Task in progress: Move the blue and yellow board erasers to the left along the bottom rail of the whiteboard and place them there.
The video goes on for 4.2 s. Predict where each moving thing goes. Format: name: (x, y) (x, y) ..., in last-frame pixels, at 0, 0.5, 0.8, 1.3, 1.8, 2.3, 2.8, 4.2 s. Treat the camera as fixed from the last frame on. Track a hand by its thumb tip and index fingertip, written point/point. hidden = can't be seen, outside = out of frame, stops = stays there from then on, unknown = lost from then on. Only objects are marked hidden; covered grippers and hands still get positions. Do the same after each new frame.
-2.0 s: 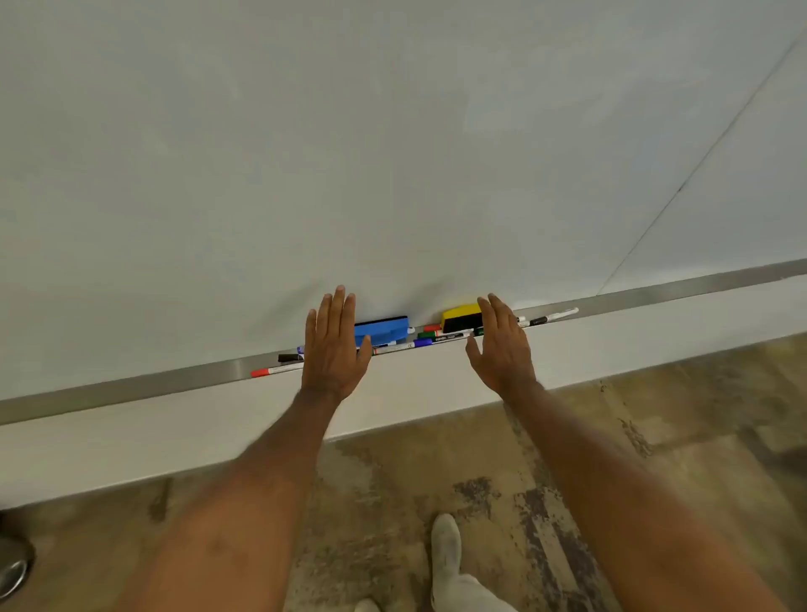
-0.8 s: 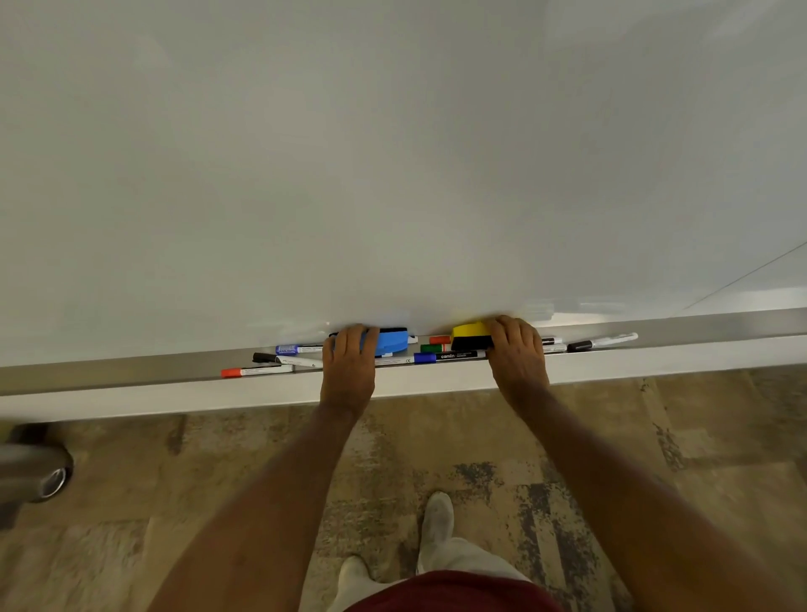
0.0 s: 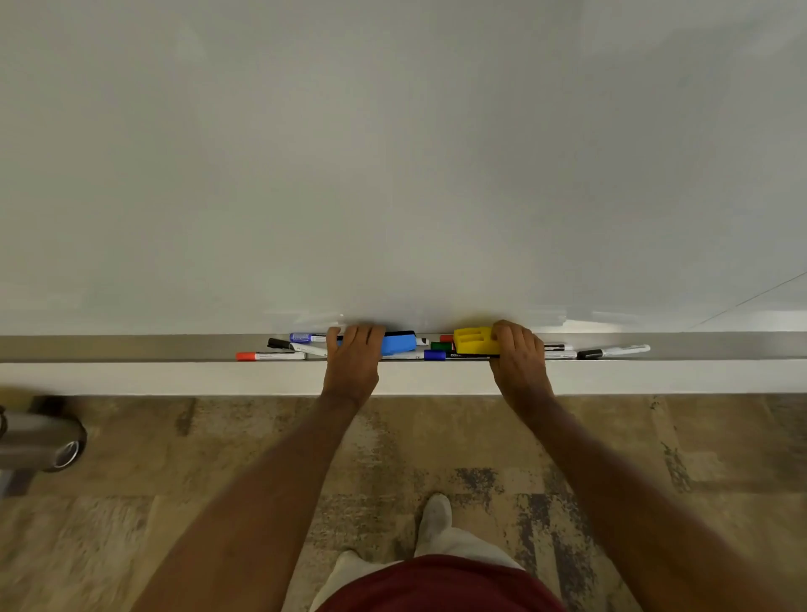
blue board eraser: (381, 342) (320, 369) (206, 400) (27, 415) outside outside outside outside
yellow board eraser: (487, 341) (403, 366) (302, 389) (128, 391) (9, 360) outside outside outside
left hand: (362, 358)/(377, 334) (305, 374)/(303, 362) (187, 389)/(203, 394) (6, 411)/outside outside outside outside outside
right hand: (498, 353)/(497, 335) (389, 395)/(405, 359) (273, 394)/(298, 370) (96, 388)/(119, 383) outside outside outside outside

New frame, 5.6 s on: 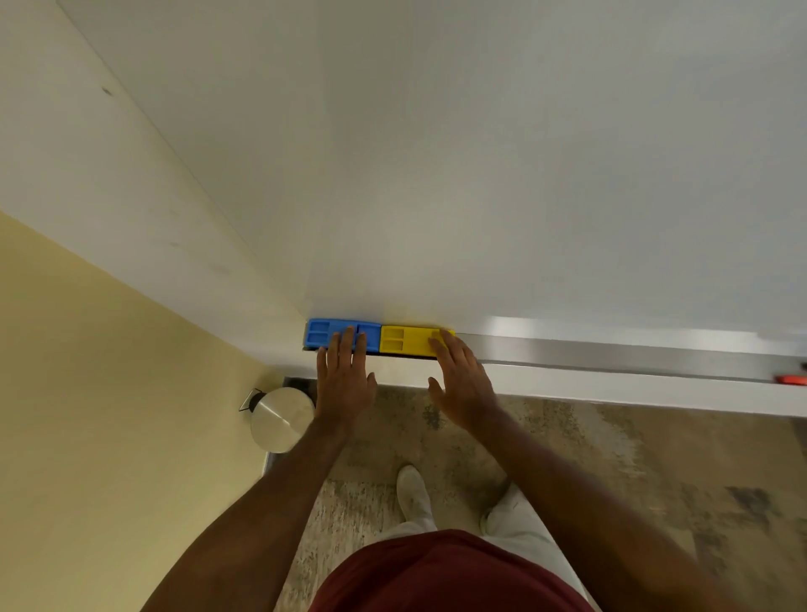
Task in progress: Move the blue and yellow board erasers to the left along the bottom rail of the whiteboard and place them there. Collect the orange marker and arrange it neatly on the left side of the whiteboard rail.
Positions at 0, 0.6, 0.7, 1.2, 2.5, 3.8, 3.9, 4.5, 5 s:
orange-capped marker: (794, 380) (794, 380) (794, 380) (794, 380) (793, 382) outside outside outside outside
left hand: (373, 371)/(359, 332) (532, 386)/(529, 341) (590, 399)/(588, 353) (776, 446)/(779, 398) outside outside stops
right hand: (430, 380)/(434, 340) (604, 403)/(616, 368) (665, 423)/(678, 388) outside outside outside outside stops

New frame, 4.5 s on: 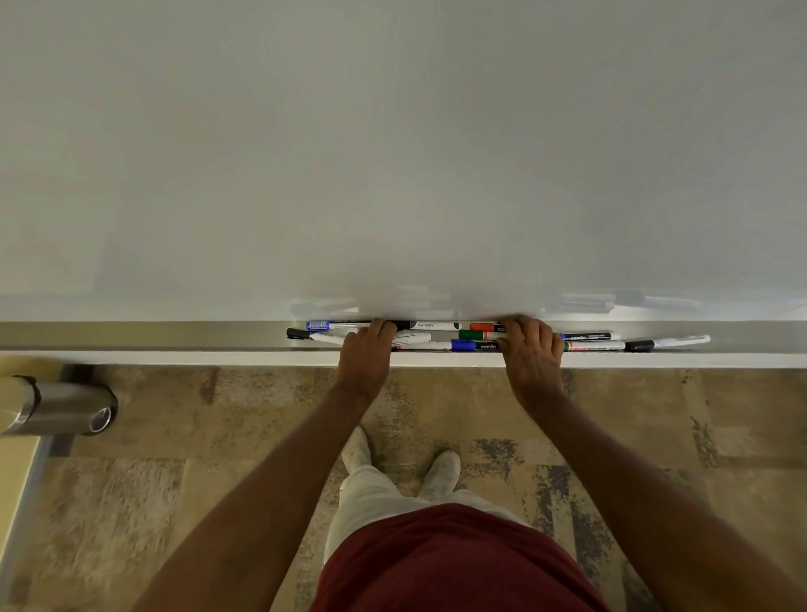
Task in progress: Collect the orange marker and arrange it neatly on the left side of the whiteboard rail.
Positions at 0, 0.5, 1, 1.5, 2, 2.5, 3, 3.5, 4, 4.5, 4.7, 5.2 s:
orange-capped marker: (391, 339) (392, 339) (391, 341) (389, 340) (389, 341) (388, 341) (389, 340) (381, 343) (328, 354) (196, 363) (134, 369) (7, 365)
orange-capped marker: (393, 337) (395, 336) (392, 339) (390, 338) (390, 338) (389, 337) (390, 337) (385, 339) (336, 343) (202, 357) (141, 361) (17, 353)
orange-capped marker: (504, 327) (504, 326) (506, 327) (505, 326) (503, 326) (503, 329) (506, 337) (494, 335) (380, 323) (238, 347) (162, 359) (60, 359)
left hand: (377, 344)/(390, 330) (377, 345)/(389, 332) (374, 348)/(386, 332) (370, 352)/(385, 335) (372, 350)/(386, 333) (373, 349)/(386, 333) (373, 351)/(384, 334) (365, 353)/(381, 333) (316, 356)/(330, 340) (208, 359)/(221, 344) (152, 363)/(162, 346) (23, 345)/(24, 330)
right hand: (505, 347)/(511, 325) (505, 347)/(513, 326) (505, 347)/(514, 327) (503, 345)/(514, 324) (502, 345)/(512, 327) (502, 345)/(511, 327) (503, 345)/(509, 333) (503, 349)/(497, 329) (376, 328)/(372, 326) (239, 355)/(241, 350) (169, 371)/(173, 363) (69, 364)/(68, 360)

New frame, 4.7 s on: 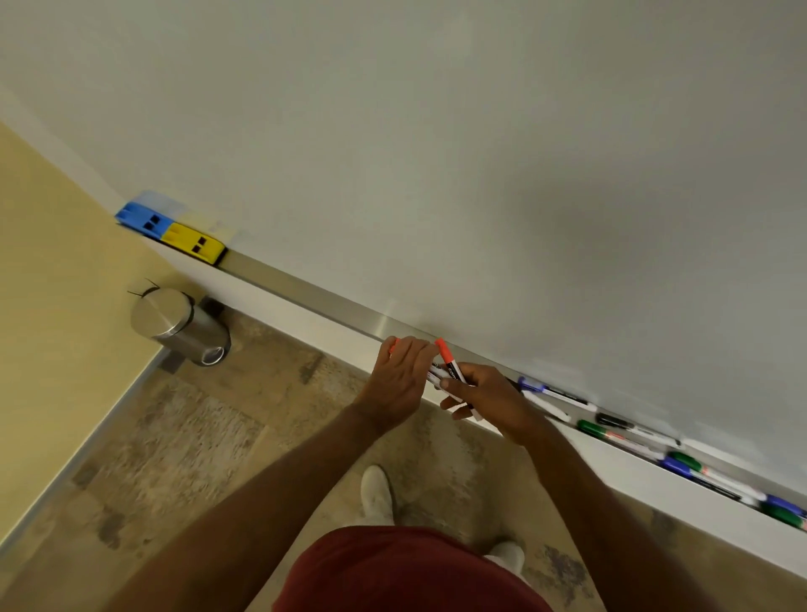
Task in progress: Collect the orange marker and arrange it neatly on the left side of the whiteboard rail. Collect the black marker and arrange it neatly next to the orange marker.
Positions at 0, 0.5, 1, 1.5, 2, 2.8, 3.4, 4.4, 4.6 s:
orange-capped marker: (425, 367) (355, 329) (310, 321) (267, 292) (261, 281) (265, 284) (251, 281) stops
orange-capped marker: (430, 362) (363, 322) (316, 314) (273, 286) (266, 275) (268, 279) (255, 275) stops
orange-capped marker: (454, 370) (391, 340) (323, 309) (282, 282) (276, 270) (273, 273) (259, 268) stops
left hand: (423, 364)/(430, 351) (340, 306)/(332, 291) (285, 287)/(299, 281) (239, 257)/(246, 253) (228, 254)/(236, 258) (233, 284)/(241, 258) (231, 280)/(238, 253) (331, 310)/(344, 299) (397, 342)/(410, 328)
right hand: (441, 379)/(436, 370) (360, 335)/(354, 330) (295, 304)/(290, 316) (248, 267)/(244, 281) (260, 273)/(263, 272) (277, 278)/(283, 282) (259, 278)/(254, 280) (383, 315)/(380, 308) (452, 350)/(451, 343)

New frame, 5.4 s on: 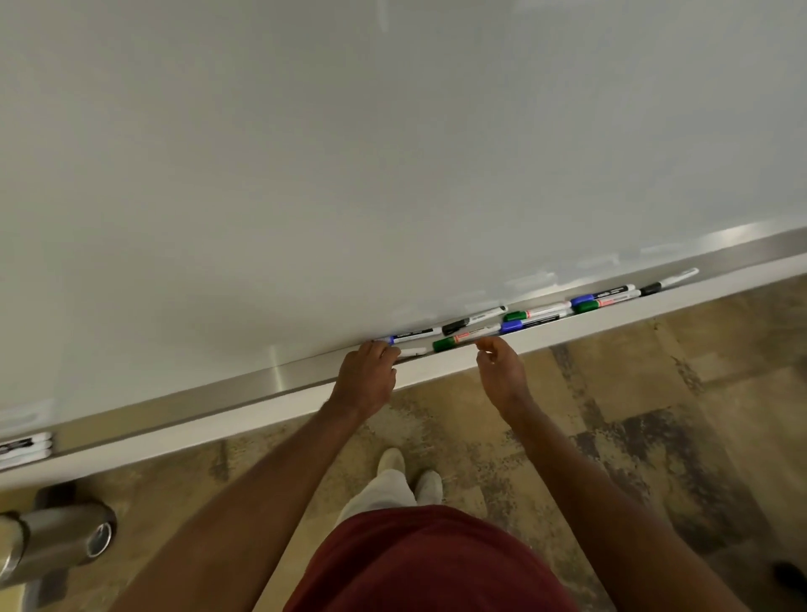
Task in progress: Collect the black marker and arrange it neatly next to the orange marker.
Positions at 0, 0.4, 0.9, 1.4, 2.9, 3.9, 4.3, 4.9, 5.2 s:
black-capped marker: (396, 353) (400, 359) (408, 355) (421, 340) (579, 307) (560, 321) (476, 344) (269, 448) (201, 465)
black-capped marker: (474, 319) (472, 322) (477, 324) (481, 320) (594, 295) (572, 311) (483, 334) (264, 442) (195, 458)
black-capped marker: (668, 281) (668, 281) (668, 281) (668, 281) (677, 279) (619, 273) (490, 321) (268, 426) (197, 443)
left hand: (390, 372)/(395, 352) (387, 370)/(397, 353) (408, 361)/(415, 348) (428, 339)/(433, 325) (587, 286)/(594, 279) (556, 303)/(557, 297) (464, 331)/(459, 321) (243, 431)/(247, 421) (184, 444)/(189, 436)
right hand: (483, 354)/(479, 341) (488, 319)/(482, 310) (499, 322)/(493, 314) (509, 312)/(502, 311) (675, 291)/(669, 275) (619, 277)/(611, 266) (487, 324)/(473, 310) (256, 434)/(236, 415) (178, 452)/(154, 432)

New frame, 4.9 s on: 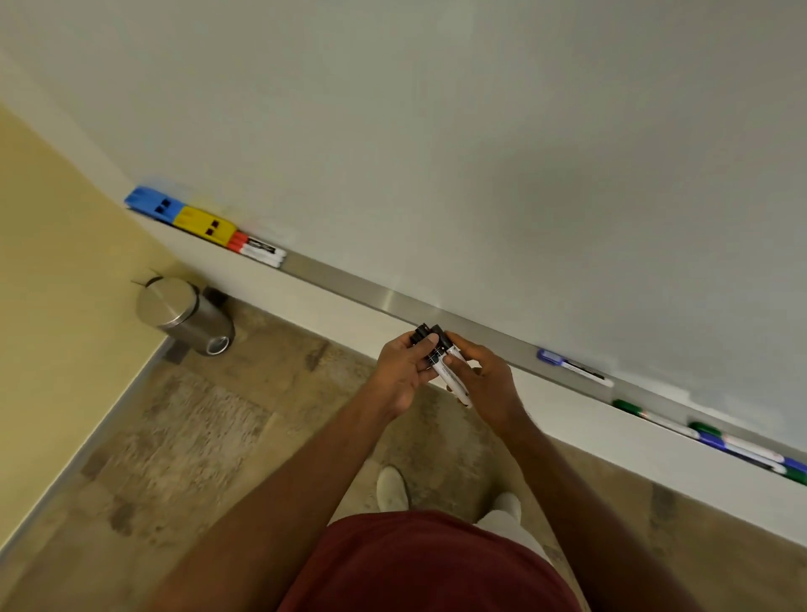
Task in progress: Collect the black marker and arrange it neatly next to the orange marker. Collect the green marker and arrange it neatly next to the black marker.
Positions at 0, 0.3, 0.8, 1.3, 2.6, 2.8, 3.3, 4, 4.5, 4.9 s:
black-capped marker: (441, 368) (395, 346) (355, 297) (332, 282) (310, 279) stops
black-capped marker: (446, 361) (400, 339) (360, 289) (336, 276) (314, 274) stops
black-capped marker: (455, 352) (405, 328) (364, 282) (338, 270) (317, 267) stops
left hand: (434, 342)/(435, 337) (388, 321)/(387, 318) (337, 270)/(339, 273) (289, 254)/(281, 249) (306, 291)/(307, 261) (306, 291)/(307, 261) (310, 295)/(312, 266) (434, 338)/(444, 312) (557, 403)/(564, 374) (622, 429)/(633, 403)
right hand: (447, 350)/(443, 327) (393, 322)/(388, 298) (377, 297)/(373, 284) (346, 282)/(347, 277) (329, 279)/(319, 273) (330, 278)/(323, 275) (337, 278)/(328, 272) (480, 347)/(489, 334) (620, 435)/(630, 418) (700, 465)/(713, 450)

